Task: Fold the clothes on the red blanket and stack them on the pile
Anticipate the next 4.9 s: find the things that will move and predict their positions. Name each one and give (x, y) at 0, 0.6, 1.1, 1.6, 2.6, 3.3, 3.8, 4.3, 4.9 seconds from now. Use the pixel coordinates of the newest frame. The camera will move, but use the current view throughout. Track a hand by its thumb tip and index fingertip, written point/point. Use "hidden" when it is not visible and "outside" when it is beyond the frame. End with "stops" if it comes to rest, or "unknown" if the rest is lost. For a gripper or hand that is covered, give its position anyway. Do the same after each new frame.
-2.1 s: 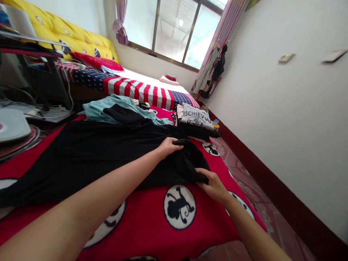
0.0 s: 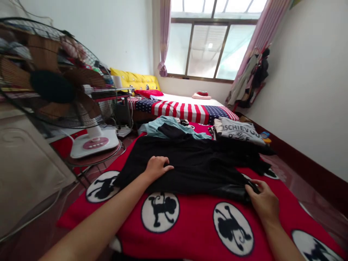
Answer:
black long-sleeved garment: (185, 165) (184, 167) (184, 166) (179, 166) (174, 167) (170, 167) (168, 166) (172, 168) (177, 167)
left hand: (173, 167)/(168, 165) (137, 166)/(136, 164) (131, 162)/(132, 154) (148, 179)/(152, 165) (205, 183)/(206, 171) (205, 183)/(205, 170) (185, 156)/(184, 147) (152, 147)/(149, 144) (170, 156)/(168, 153)
right hand: (246, 185)/(250, 182) (245, 182)/(249, 182) (246, 180)/(252, 179) (220, 183)/(218, 176) (224, 182)/(219, 176) (251, 168)/(252, 168) (244, 122)/(243, 107) (217, 155)/(213, 153) (212, 172)/(208, 168)

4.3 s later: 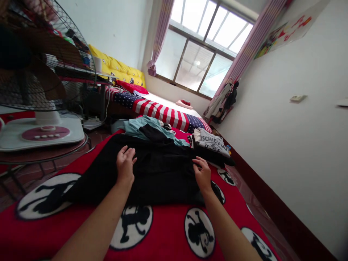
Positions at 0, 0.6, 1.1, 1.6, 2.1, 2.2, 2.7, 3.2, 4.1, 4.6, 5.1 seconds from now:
black long-sleeved garment: (150, 173) (155, 172) (160, 171) (157, 176) (154, 172) (154, 172) (156, 173) (156, 171) (162, 172) stops
left hand: (132, 148)/(128, 144) (150, 159)/(148, 156) (182, 117)/(179, 116) (118, 173)/(126, 179) (131, 187)/(142, 180) (128, 187)/(141, 182) (143, 175)/(144, 178) (185, 165)/(177, 167) (163, 191)/(169, 174) (114, 173)/(106, 166) (122, 197)/(119, 197)
right hand: (195, 163)/(192, 160) (188, 178)/(185, 174) (185, 177)/(181, 172) (188, 183)/(189, 174) (200, 177)/(196, 173) (202, 176)/(199, 174) (199, 175)/(194, 174) (188, 175)/(187, 176) (180, 178)/(179, 179) stops

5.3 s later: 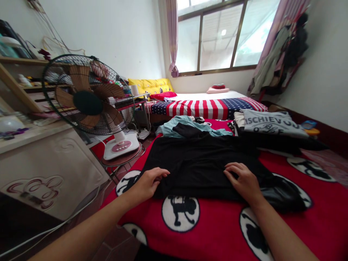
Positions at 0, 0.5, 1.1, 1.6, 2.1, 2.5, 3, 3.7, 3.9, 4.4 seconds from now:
black long-sleeved garment: (200, 167) (201, 167) (199, 167) (199, 166) (199, 165) (202, 165) (200, 166) (189, 166) stops
left hand: (159, 182)/(170, 175) (154, 156)/(156, 155) (173, 175)/(173, 173) (174, 173)/(176, 159) (169, 173)/(164, 160) (165, 175)/(164, 162) (197, 171)/(197, 161) (210, 185)/(210, 168) (206, 183)/(209, 182) (207, 185)/(208, 185)
right hand: (226, 171)/(226, 173) (226, 171)/(226, 173) (227, 170)/(227, 172) (197, 170)/(192, 164) (209, 170)/(211, 158) (210, 169)/(211, 158) (209, 169)/(211, 158) (275, 183)/(270, 177) (279, 182)/(278, 182) (285, 180)/(281, 172)

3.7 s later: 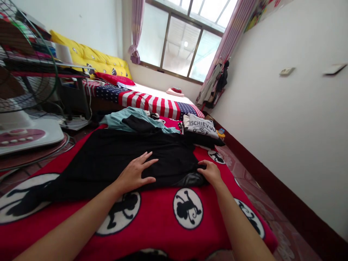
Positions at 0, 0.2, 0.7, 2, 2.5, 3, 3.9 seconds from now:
black long-sleeved garment: (136, 161) (136, 161) (137, 161) (145, 162) (146, 173) (147, 176) (150, 173)
left hand: (154, 178)/(157, 161) (151, 175)/(154, 174) (152, 178)/(153, 177) (80, 183)/(114, 175) (136, 178)/(143, 163) (140, 143)/(143, 139) (152, 120)/(152, 119)
right hand: (200, 168)/(198, 164) (202, 167)/(201, 167) (204, 165)/(204, 160) (207, 183)/(194, 176) (167, 182)/(165, 167) (172, 158)/(171, 163) (176, 158)/(174, 157)

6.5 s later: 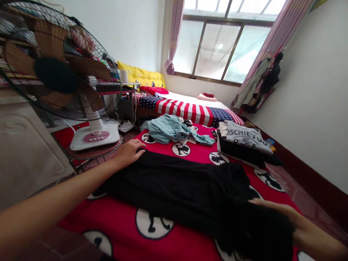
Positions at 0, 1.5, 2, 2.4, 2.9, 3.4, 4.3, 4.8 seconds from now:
black long-sleeved garment: (185, 190) (177, 192) (176, 189) (177, 190) (179, 192) (175, 190) (176, 191) (183, 194)
left hand: (146, 150)/(146, 148) (199, 192)/(216, 179) (208, 189)/(225, 189) (200, 207)/(221, 209) (155, 162)/(158, 152) (165, 197)/(182, 192) (175, 163)/(176, 158) (179, 200)/(180, 179)
right hand: (280, 234)/(276, 204) (242, 183)/(233, 173) (250, 188)/(238, 185) (232, 186)/(233, 196) (208, 182)/(205, 172) (243, 234)/(222, 219) (208, 169)/(207, 169) (240, 177)/(235, 179)

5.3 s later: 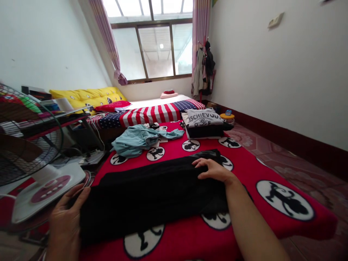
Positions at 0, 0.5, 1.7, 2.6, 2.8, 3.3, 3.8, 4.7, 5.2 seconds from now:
black long-sleeved garment: (160, 194) (158, 195) (158, 195) (165, 193) (166, 192) (169, 190) (168, 191) (176, 192) (180, 180)
right hand: (198, 177)/(195, 171) (197, 155)/(200, 150) (204, 157)/(204, 157) (194, 165)/(192, 156) (195, 164)/(192, 156) (194, 166)/(191, 158) (194, 166)/(190, 160) (118, 192)/(132, 169) (186, 159)/(188, 151)

